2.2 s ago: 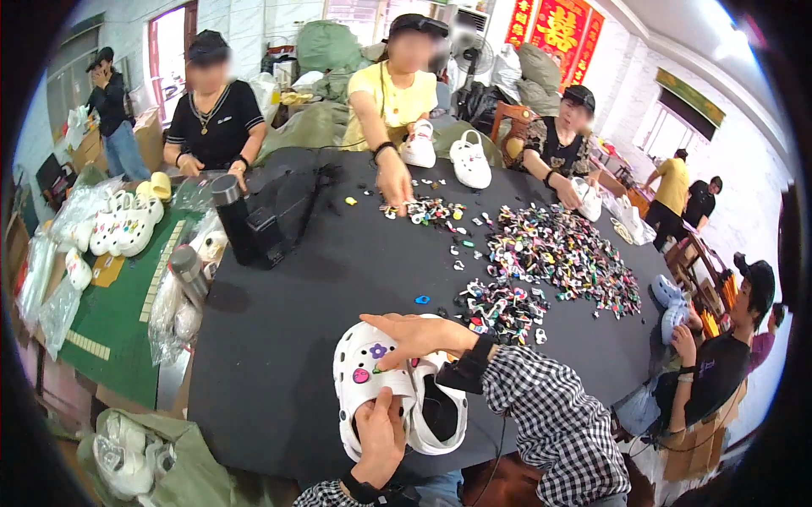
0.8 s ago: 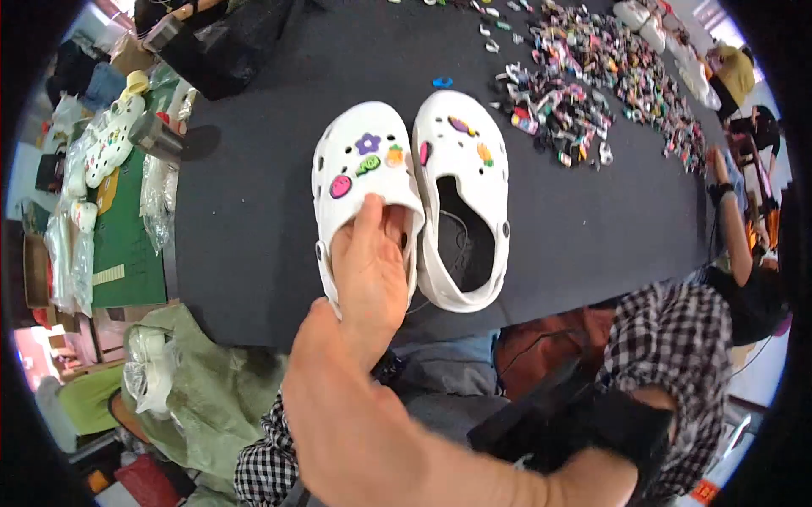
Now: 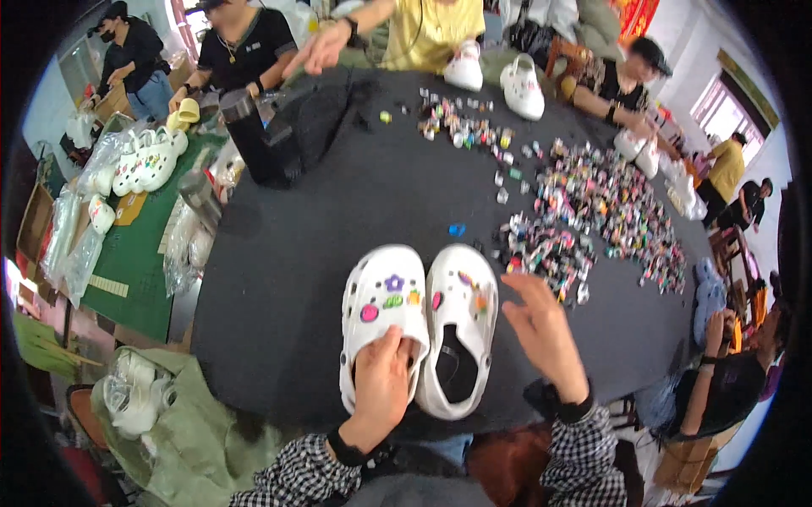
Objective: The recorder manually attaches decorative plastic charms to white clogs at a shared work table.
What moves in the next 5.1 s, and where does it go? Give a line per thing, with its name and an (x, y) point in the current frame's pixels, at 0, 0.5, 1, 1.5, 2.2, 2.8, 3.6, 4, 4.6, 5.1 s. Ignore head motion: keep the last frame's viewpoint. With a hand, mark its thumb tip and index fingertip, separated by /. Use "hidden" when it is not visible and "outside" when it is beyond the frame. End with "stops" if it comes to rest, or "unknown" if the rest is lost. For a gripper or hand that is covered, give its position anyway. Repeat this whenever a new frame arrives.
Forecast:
white clog with purple flower charm: (383, 324) (358, 305) (335, 312) stops
white clog with candy charm: (458, 327) (436, 331) (430, 333) (432, 332) (431, 332) (426, 331) (438, 335) (438, 335) (436, 332) (432, 341)
left hand: (392, 329)/(405, 318) (362, 310)/(376, 299) (331, 332)/(341, 308) (430, 421)/(432, 365) (431, 329)/(438, 308) (402, 318)/(425, 304) (417, 329)/(436, 313) (424, 343)/(440, 336) (419, 329)/(430, 313) (419, 334)/(430, 317)
right hand: (509, 307)/(511, 279) (465, 309)/(473, 278) (465, 317)/(471, 291) (470, 325)/(472, 298) (540, 292)/(535, 282) (520, 269)/(519, 256) (525, 274)/(526, 268) (527, 275)/(532, 261) (540, 278)/(541, 257) (507, 253)/(507, 250)

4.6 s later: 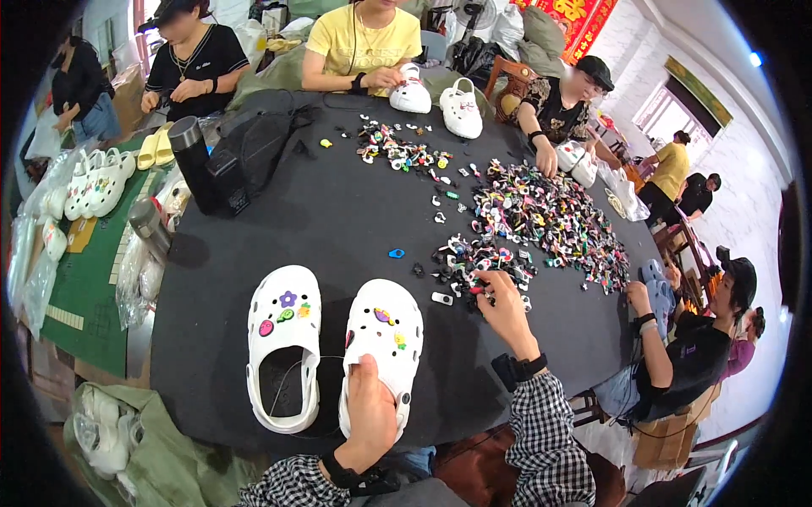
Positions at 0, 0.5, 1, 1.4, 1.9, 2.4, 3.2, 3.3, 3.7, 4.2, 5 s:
small white and yellow charm: hidden hidden (447, 285) (380, 334) (369, 338) (355, 340) (373, 342) (369, 344) (380, 341) (365, 339) (336, 335)
left hand: (365, 354)/(374, 337) (365, 358)/(375, 341) (368, 352)/(385, 334) (368, 354)/(381, 336) (371, 355)/(387, 337) (386, 356)/(406, 355) (414, 356)/(427, 351) (422, 367)/(421, 355) (432, 371)/(413, 338) (395, 390)/(404, 363) (310, 434)/(309, 415)
right hand: (480, 294)/(480, 274) (446, 273)/(445, 270) (454, 279)/(447, 275) (390, 334)/(385, 323) (393, 334)/(388, 321) (391, 341)/(384, 318) (399, 338)/(383, 281) (398, 340)/(378, 280) (399, 331)/(388, 270) (420, 357)/(418, 315) (403, 450)/(398, 391)

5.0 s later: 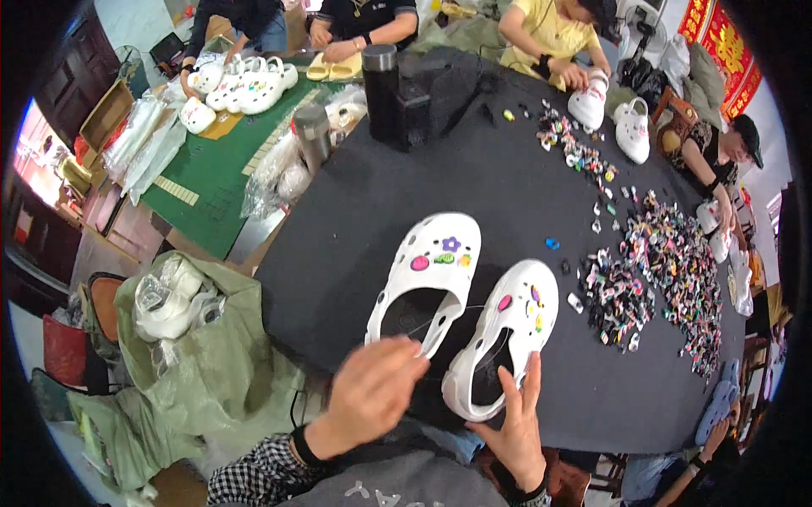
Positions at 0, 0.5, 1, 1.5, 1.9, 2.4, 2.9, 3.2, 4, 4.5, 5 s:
white clog with purple flower charm: (425, 285) (417, 283) (419, 285) (418, 284) (401, 277) (392, 277) (396, 282) (405, 286) (220, 206) (446, 131) (501, 218)
white clog with candy charm: (504, 335) (478, 320) (483, 316) (482, 315) (463, 323) (455, 329) (463, 324) (470, 328) (279, 210) (588, 225) (566, 296)
left hand: (409, 380)/(420, 361) (401, 372)/(431, 345) (430, 404)/(454, 379) (441, 405)/(436, 374) (440, 382)/(404, 363) (416, 364)/(395, 361) (392, 365)/(390, 335) (361, 370)/(331, 316) (294, 408)/(298, 392) (300, 425)/(307, 406) (349, 429)/(361, 414)
right hand: (471, 429)/(505, 370) (463, 412)/(467, 375) (462, 407)/(504, 346) (453, 406)/(511, 345) (437, 409)/(500, 349) (429, 412)/(484, 357) (387, 392)/(403, 327) (395, 375)/(403, 344) (174, 173)/(185, 169) (333, 65)/(354, 77) (551, 228)/(559, 225)

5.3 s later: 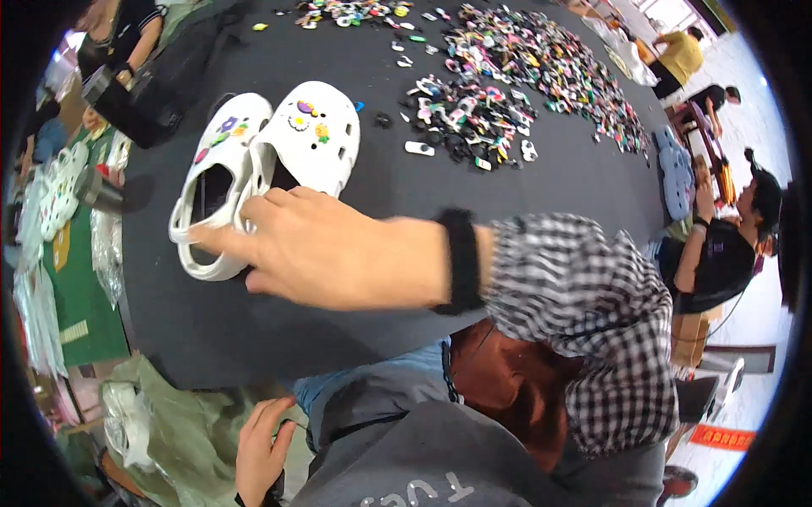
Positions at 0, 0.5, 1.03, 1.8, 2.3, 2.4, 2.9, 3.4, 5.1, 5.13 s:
white clog with purple flower charm: (222, 171) (221, 161) (221, 161) (221, 161) (221, 161) (221, 161) (229, 185) (210, 201) (84, 310) (84, 310)
white clog with candy charm: (298, 158) (302, 171) (302, 171) (302, 171) (302, 171) (302, 171) (310, 169) (307, 197) (91, 271) (91, 271)
left hand: (295, 426)/(293, 402) (296, 408)/(296, 379) (311, 406)/(312, 384) (313, 408)/(311, 387) (308, 423)/(299, 386) (297, 419)/(287, 382) (286, 401)/(271, 367) (275, 406)/(263, 376) (210, 433)/(202, 414) (205, 434)/(197, 415)
right hand: (268, 276)/(224, 232) (463, 395)/(461, 372) (426, 439)/(426, 440) (555, 342)/(560, 335) (477, 401)/(457, 359) (428, 368)/(410, 316) (252, 252)/(256, 233) (212, 195)/(233, 168) (131, 346)/(122, 337) (139, 347)/(129, 337)

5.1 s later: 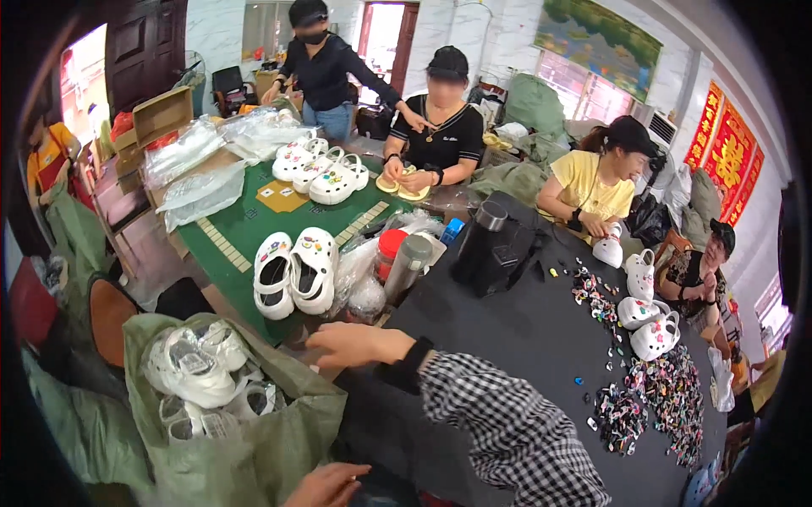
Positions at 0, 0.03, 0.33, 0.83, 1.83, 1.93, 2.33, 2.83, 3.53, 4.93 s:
pair of white clogs in clear plastic bag: (193, 363) (193, 363) (193, 363) (193, 363) (255, 367) (330, 395) (552, 413) (475, 408) stops
left hand: (359, 486)/(367, 471) (355, 484)/(363, 468) (307, 464)/(312, 446) (177, 373)/(175, 360) (138, 329)/(141, 324) (222, 350)/(221, 345) (555, 409)/(566, 406) (384, 402)/(393, 402) (340, 335)/(347, 328) (270, 290)/(241, 300)
right hand: (317, 365)/(306, 344) (327, 375)/(314, 355) (406, 421)/(388, 400) (445, 470)/(426, 452) (503, 489)/(482, 469) (508, 479)/(494, 449) (573, 477)/(586, 465) (486, 496)/(473, 481) (502, 501)/(492, 485) outside/(519, 476)

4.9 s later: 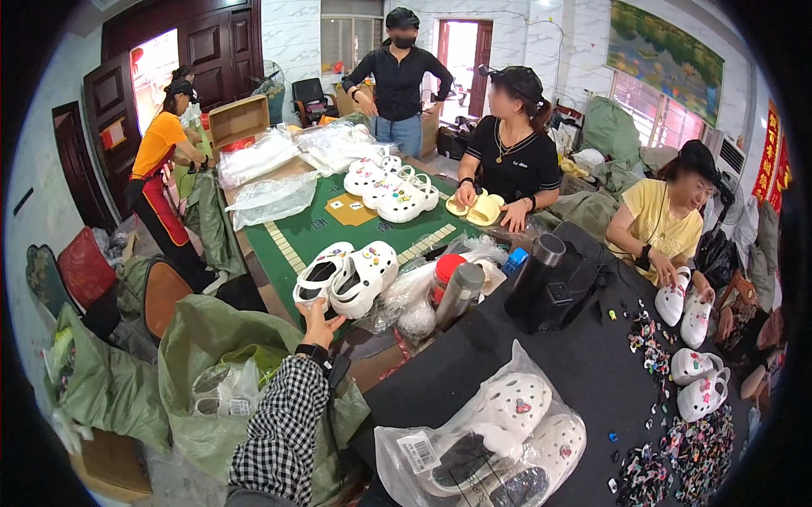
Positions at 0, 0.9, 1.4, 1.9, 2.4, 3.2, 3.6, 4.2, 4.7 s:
white clog with purple flower charm: (324, 273) (337, 258) stops
white clog with candy charm: (364, 278) (377, 265) stops
pair of white clogs in clear plastic bag: (495, 450) (495, 450) (495, 450) (500, 443) (491, 438) (493, 453) (487, 448) (481, 446) (477, 450)
left hand: (327, 298)/(299, 302) (340, 289)/(314, 287) (377, 326)/(389, 316) (430, 503)/(450, 495) outside outside/(472, 488) outside/(487, 489) outside/(481, 494) (446, 503)/(465, 498)
right hand: outside outside outside outside/(501, 488) (497, 499)/(496, 485) outside/(523, 502) (582, 457)/(581, 449) (550, 402)/(545, 406) (559, 395)/(555, 396)

